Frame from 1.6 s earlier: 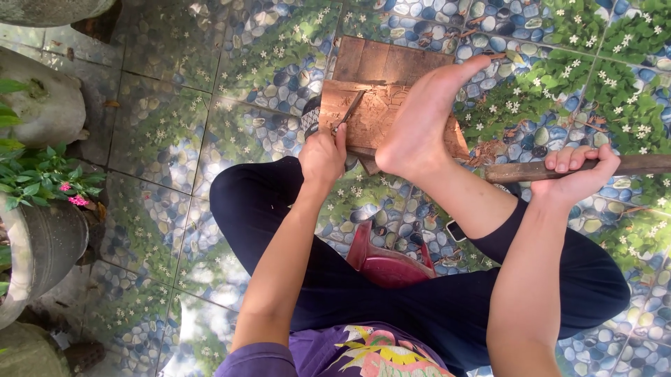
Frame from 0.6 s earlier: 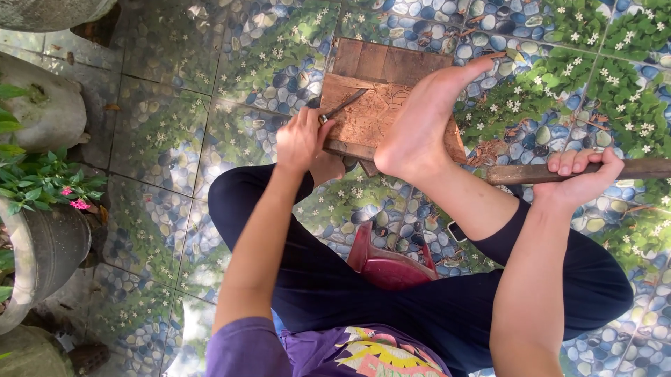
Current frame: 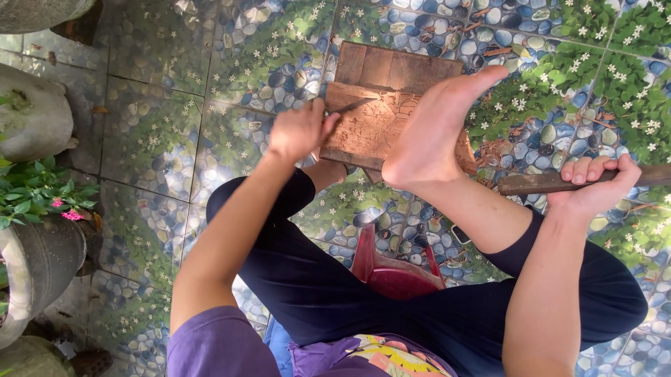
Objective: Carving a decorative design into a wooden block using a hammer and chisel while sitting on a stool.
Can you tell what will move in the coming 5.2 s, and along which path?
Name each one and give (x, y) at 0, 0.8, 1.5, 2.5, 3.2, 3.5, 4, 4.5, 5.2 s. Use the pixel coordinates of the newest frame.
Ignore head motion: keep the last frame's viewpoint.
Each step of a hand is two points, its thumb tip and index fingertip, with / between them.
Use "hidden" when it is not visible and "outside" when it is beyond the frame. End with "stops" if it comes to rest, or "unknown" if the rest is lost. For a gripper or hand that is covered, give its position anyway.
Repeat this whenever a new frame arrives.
wood-handled chisel: (333, 111) (350, 129) (340, 111) (332, 108) (316, 111) (305, 93) (354, 120) (361, 116) (350, 129)
left hand: (339, 115)/(317, 117) (353, 137)/(340, 143) (348, 113)/(323, 109) (350, 115)/(314, 94) (301, 99)/(312, 133) (297, 97)/(290, 132) (355, 131)/(329, 138) (369, 120)/(346, 141) (352, 135)/(332, 150)

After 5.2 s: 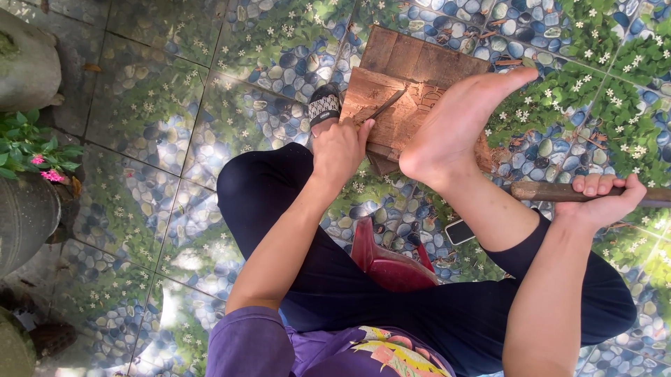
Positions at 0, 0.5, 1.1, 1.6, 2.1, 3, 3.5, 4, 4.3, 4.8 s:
wood-handled chisel: (370, 116) (404, 101) (381, 99) (380, 90) (380, 72) (370, 75) (374, 71) (372, 68) stops
claw hammer: (623, 195) (574, 187) (515, 177) (604, 190) (611, 184) (595, 192) (605, 179) (611, 177) (613, 179) (616, 184)
left hand: (372, 122)/(348, 136) (409, 103)/(389, 116) (389, 113)/(369, 108) (376, 99)/(363, 111) (383, 80)/(354, 86) (373, 80)/(340, 91) (377, 77)/(341, 85) (377, 75)/(338, 78) (378, 74)/(338, 75) (382, 72)/(339, 65)
right hand: (626, 178)/(615, 187) (463, 80)/(488, 52) (378, 97)/(392, 71) (451, 119)/(495, 75) (619, 169)/(607, 178) (611, 175)/(596, 184) (624, 161)/(606, 171) (624, 160)/(609, 169) (627, 162)/(610, 171) (623, 164)/(602, 178)

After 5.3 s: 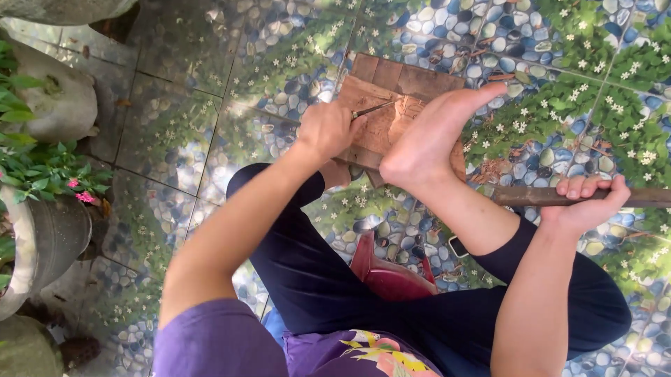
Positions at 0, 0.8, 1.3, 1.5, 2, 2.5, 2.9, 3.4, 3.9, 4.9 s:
wood-handled chisel: (358, 114) (358, 130) (356, 132) (347, 132) (352, 135) (356, 140) (355, 136) (360, 134) (374, 138) (373, 132)
claw hammer: (572, 183) (505, 171) (508, 185) (509, 183) (509, 185) (507, 185) (508, 185) (505, 184) (442, 230) (448, 218)
left hand: (365, 117)/(338, 134) (356, 140)/(347, 137) (348, 144)/(344, 137) (337, 142)/(337, 137) (348, 155)/(343, 136) (353, 162)/(350, 143) (354, 159)/(352, 142) (371, 141)/(363, 126) (392, 130)/(379, 143) (385, 114)/(376, 137)
right hand: (614, 178)/(598, 189) (488, 175)/(481, 184) (493, 186)/(488, 194) (494, 185)/(488, 192) (495, 186)/(488, 194) (495, 185)/(488, 193) (495, 186)/(489, 194) (483, 185)/(480, 193) (450, 240)/(462, 241) (447, 211)/(453, 209)

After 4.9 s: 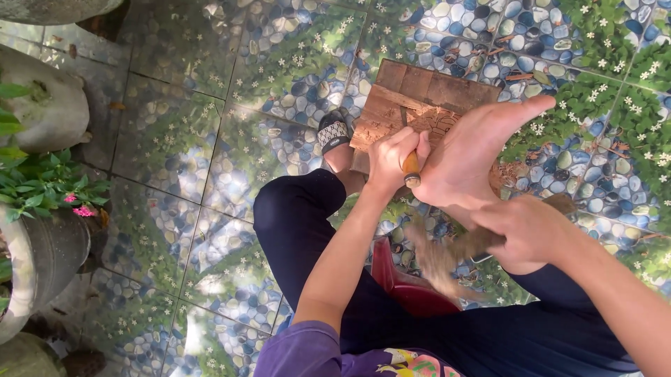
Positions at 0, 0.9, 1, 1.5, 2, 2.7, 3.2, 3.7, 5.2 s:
wood-handled chisel: (408, 150) (406, 145) (407, 148) (407, 144) (402, 141) (406, 139) (404, 139) (409, 136) (405, 92)
claw hammer: (484, 239) (488, 180) (486, 214) (483, 219) (476, 214) (493, 194) (488, 181) (496, 195) (641, 173)
left hand: (422, 131)/(410, 155) (420, 127)/(408, 152) (421, 128)/(409, 153) (420, 127)/(408, 151) (419, 123)/(406, 148) (418, 119)/(409, 145) (416, 117)/(409, 143) (420, 115)/(412, 141) (420, 61)/(413, 94)
right hand: (484, 231)/(490, 228) (458, 210)/(493, 202) (476, 215)/(499, 206) (473, 225)/(473, 209) (473, 217)/(468, 200) (472, 217)/(494, 199) (470, 202)/(507, 192) (479, 212)/(499, 198) (609, 145)/(613, 153)

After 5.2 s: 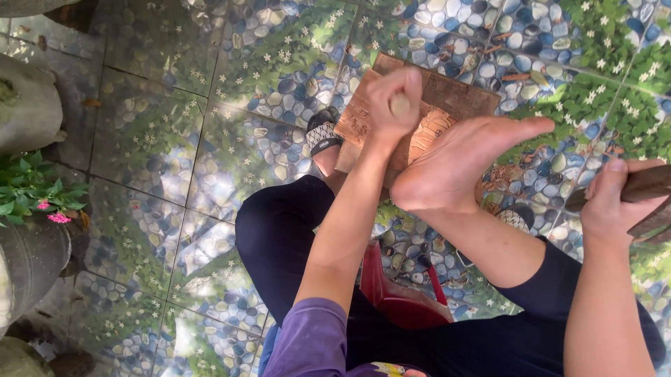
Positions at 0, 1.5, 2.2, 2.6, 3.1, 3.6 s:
wood-handled chisel: (398, 106) (354, 102) stops
claw hammer: (645, 194) (644, 195) (618, 177) (628, 169) (622, 177) (642, 184)
left hand: (415, 74)/(407, 107) (380, 112)/(367, 104) (379, 111)/(366, 105) (381, 114)/(368, 103) (389, 116)/(370, 102) (389, 111)/(370, 101)
right hand: (613, 163)/(616, 171) (613, 189)/(602, 230) (591, 188)/(590, 212) (592, 176)/(596, 210) (589, 185)/(591, 215) (602, 187)/(603, 223)

